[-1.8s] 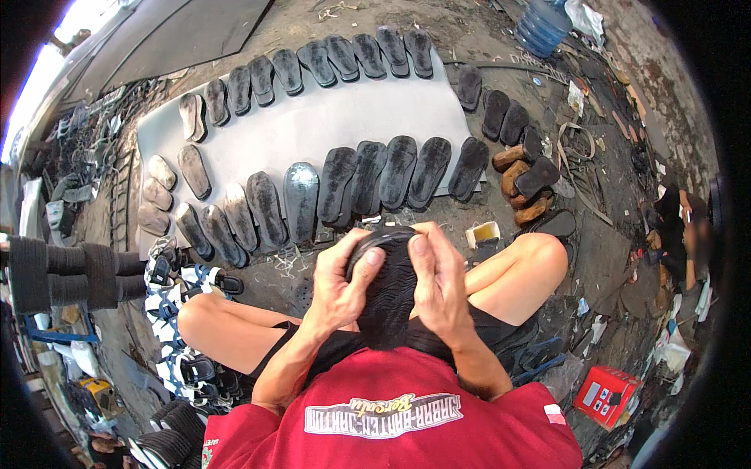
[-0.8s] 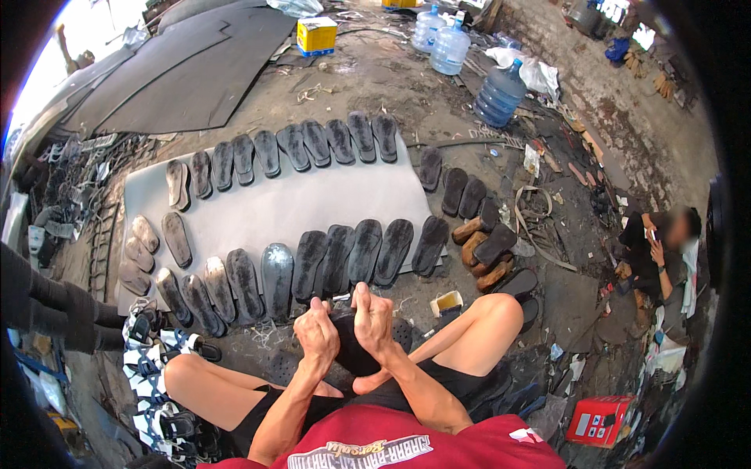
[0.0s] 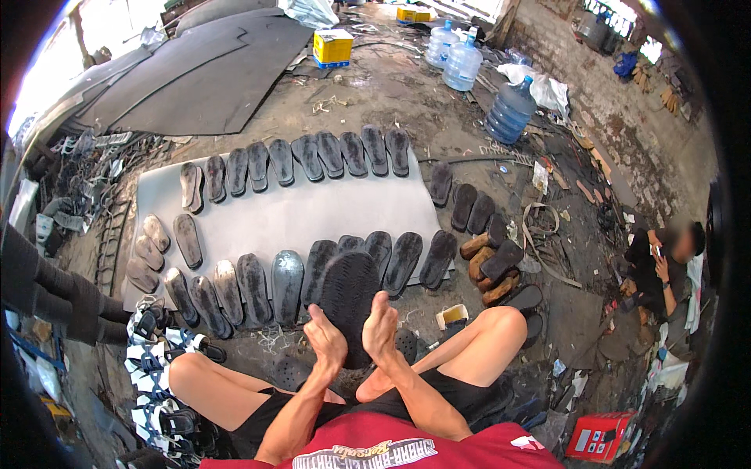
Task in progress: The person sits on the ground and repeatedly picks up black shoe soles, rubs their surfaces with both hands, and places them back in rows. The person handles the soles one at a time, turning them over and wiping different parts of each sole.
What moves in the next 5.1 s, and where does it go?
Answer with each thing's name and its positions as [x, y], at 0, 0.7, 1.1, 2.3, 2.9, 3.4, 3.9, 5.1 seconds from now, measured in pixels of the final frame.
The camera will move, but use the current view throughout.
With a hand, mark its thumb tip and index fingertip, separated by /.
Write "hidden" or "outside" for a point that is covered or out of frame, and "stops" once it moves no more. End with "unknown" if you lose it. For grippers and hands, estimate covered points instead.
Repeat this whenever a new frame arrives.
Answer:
black sole with wavy tread: [350, 305] [329, 264] [457, 262] hidden hidden hidden hidden hidden
black wavy-tread outsole: [188, 240] [188, 240] [188, 240] [189, 241] [198, 212] [332, 317] [381, 269] [323, 313]
smooth black midsole: hidden hidden hidden hidden [200, 218] [320, 331] [320, 313] [295, 337]
left hand: [310, 307]/[329, 327] [300, 299]/[324, 305] [379, 293]/[406, 312] [208, 261]/[183, 263] [170, 216]/[180, 228] [264, 267]/[261, 294] [244, 297]/[270, 256] [225, 305]/[248, 256]
right hand: [379, 292]/[373, 319] [352, 307]/[351, 314] [441, 319]/[458, 281] [564, 333]/[576, 334] [482, 216]/[483, 209] [335, 308]/[315, 304] [400, 283]/[400, 253] [350, 341]/[345, 303]

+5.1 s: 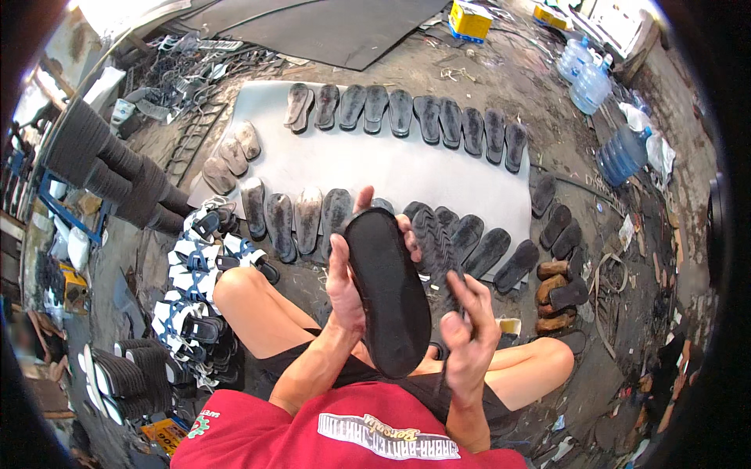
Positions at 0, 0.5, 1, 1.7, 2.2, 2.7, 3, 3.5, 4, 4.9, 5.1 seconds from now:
black wavy-tread outsole: [439, 281] [410, 294] [407, 294] [399, 297] [440, 301] [465, 345] [462, 345] [431, 349] [419, 346] [416, 328] [419, 301]
smooth black midsole: [388, 293] [383, 305] [382, 306] [378, 304] hidden hidden hidden hidden hidden hidden hidden
left hand: [328, 235]/[367, 192] [355, 256]/[400, 202] [356, 255]/[403, 204] [373, 250]/[395, 214] [340, 247]/[404, 255] [437, 317]/[468, 354] [437, 324]/[466, 357] [417, 309]/[462, 324] [415, 304]/[461, 298] [453, 264]/[433, 277] [422, 244]/[423, 266]
right hand: [443, 318]/[450, 277] [397, 341]/[416, 301] [394, 335]/[411, 295] [390, 334]/[418, 279] [509, 290]/[512, 278] [515, 303]/[520, 288] [510, 303]/[516, 290] [469, 322]/[483, 308] [453, 323]/[473, 307] [460, 266]/[452, 280] [458, 255]/[447, 272]

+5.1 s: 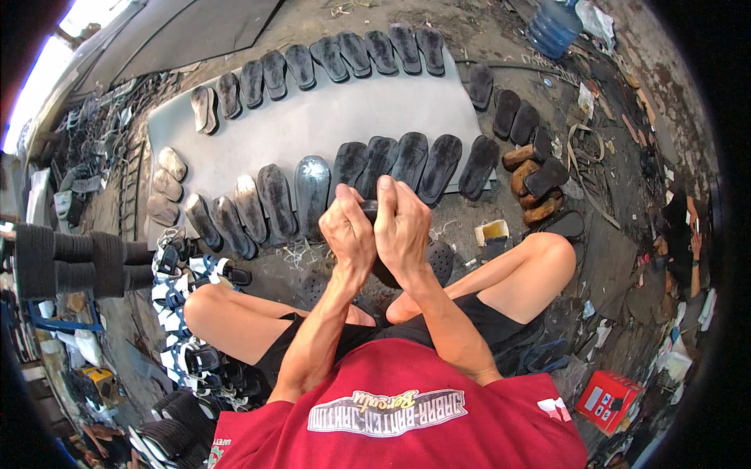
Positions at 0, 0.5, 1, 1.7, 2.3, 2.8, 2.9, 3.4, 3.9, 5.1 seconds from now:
black wavy-tread outsole: [378, 244] [383, 246] [379, 222] [360, 172] [624, 234] [574, 265] [571, 257] stops
black wavy-tread outsole: [431, 50] [431, 50] [431, 50] [431, 50] [431, 50] [431, 50] [431, 50] [431, 50] [432, 56] [444, 263]
smooth black midsole: hidden hidden hidden hidden hidden hidden hidden hidden [433, 69] [326, 239]
left hand: [345, 187]/[360, 207] [343, 196]/[355, 214] [324, 208]/[353, 221] [329, 222]/[335, 215] [436, 201]/[446, 228] [375, 231]/[382, 243] [368, 237]/[373, 248] [386, 262]/[384, 262] [386, 263]/[382, 259] [300, 196]/[336, 186]
right hand: [387, 182]/[388, 204] [407, 191]/[401, 217] [418, 195]/[399, 205] [393, 205]/[387, 213] [608, 232]/[627, 238] [564, 260]/[571, 271] [570, 252]/[583, 260] [447, 88]/[454, 76] [428, 85]/[435, 70] [461, 214]/[450, 199]

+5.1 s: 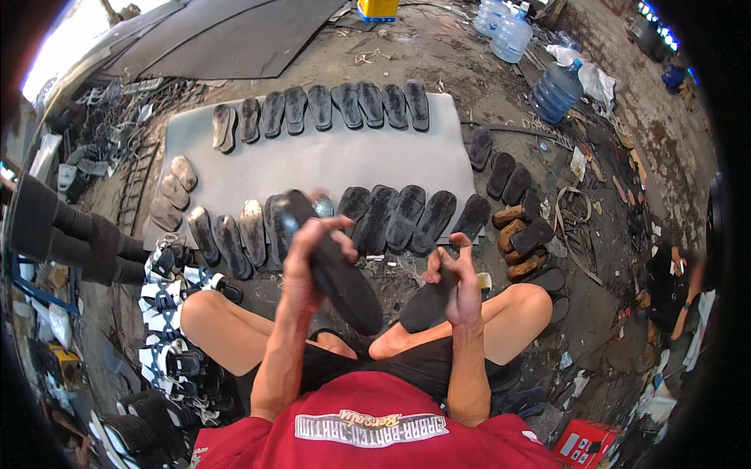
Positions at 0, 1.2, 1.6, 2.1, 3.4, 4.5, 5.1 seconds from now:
black wavy-tread outsole: [432, 295] [329, 283] [322, 274] [327, 281] [412, 293] [373, 311] [371, 295]
smooth black midsole: [331, 265] [323, 297] [319, 293] [330, 296] [403, 281] hidden hidden
left hand: [316, 223]/[345, 221] [286, 254]/[327, 203] [289, 254]/[329, 204] [326, 244]/[338, 219] [391, 293]/[431, 313] [361, 273]/[391, 264] [364, 257]/[369, 271]
right hand: [450, 257]/[441, 244] [338, 336]/[351, 287] [342, 331]/[349, 282] [350, 327]/[352, 277] [454, 245]/[455, 238] [394, 289]/[404, 273] [391, 262]/[392, 275]

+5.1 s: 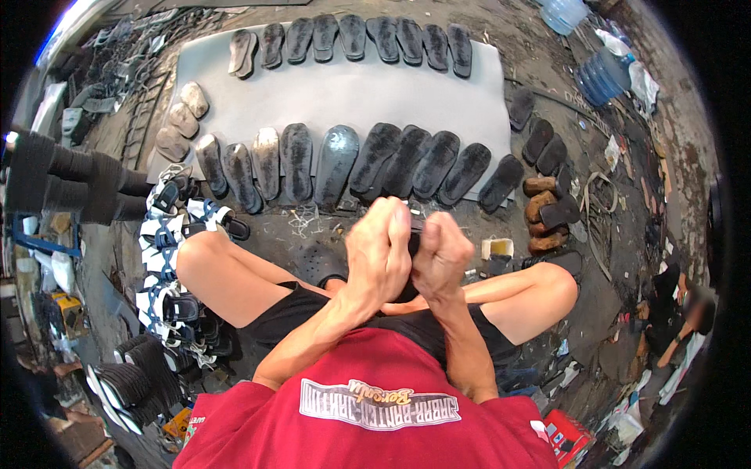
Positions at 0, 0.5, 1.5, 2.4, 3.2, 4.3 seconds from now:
black wavy-tread outsole: [411, 258] [393, 250] [400, 175] [632, 242] hidden [569, 265]
black wavy-tread outsole: [460, 50] [460, 50] [460, 50] [460, 50] [460, 50] [441, 100]
left hand: [402, 207]/[400, 223] [380, 169]/[380, 203] [360, 194]/[354, 182] [493, 216]/[493, 240] [388, 220]/[384, 224] [403, 204]/[406, 159]
right hand: [429, 217]/[426, 231] [415, 189]/[410, 213] [435, 201]/[417, 221] [595, 258]/[610, 241] [514, 139]/[518, 129] [460, 137]/[445, 135]

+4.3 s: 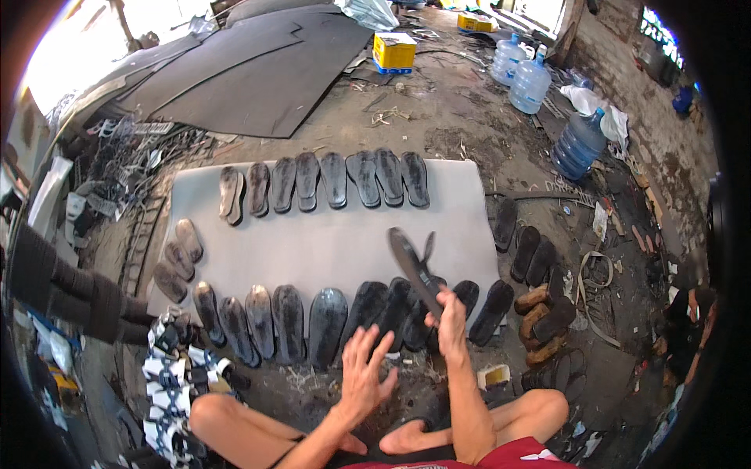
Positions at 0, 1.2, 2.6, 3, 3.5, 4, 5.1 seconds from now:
black wavy-tread outsole: [422, 270] [435, 427] outside outside [317, 458] [427, 451] outside
smooth black midsole: [414, 270] [327, 420] [333, 463] [334, 460] [385, 434] [422, 411] hidden
left hand: [393, 371]/[392, 336] [269, 389]/[315, 348] [298, 448]/[347, 376] [300, 443]/[349, 375] [246, 421]/[272, 376] [378, 420]/[427, 422] [385, 423]/[442, 422]
right hand: [445, 295]/[431, 291] [473, 381]/[423, 397] outside/[365, 452] outside/[363, 448] [401, 439]/[418, 395] [495, 389]/[495, 378] [432, 434]/[449, 422]

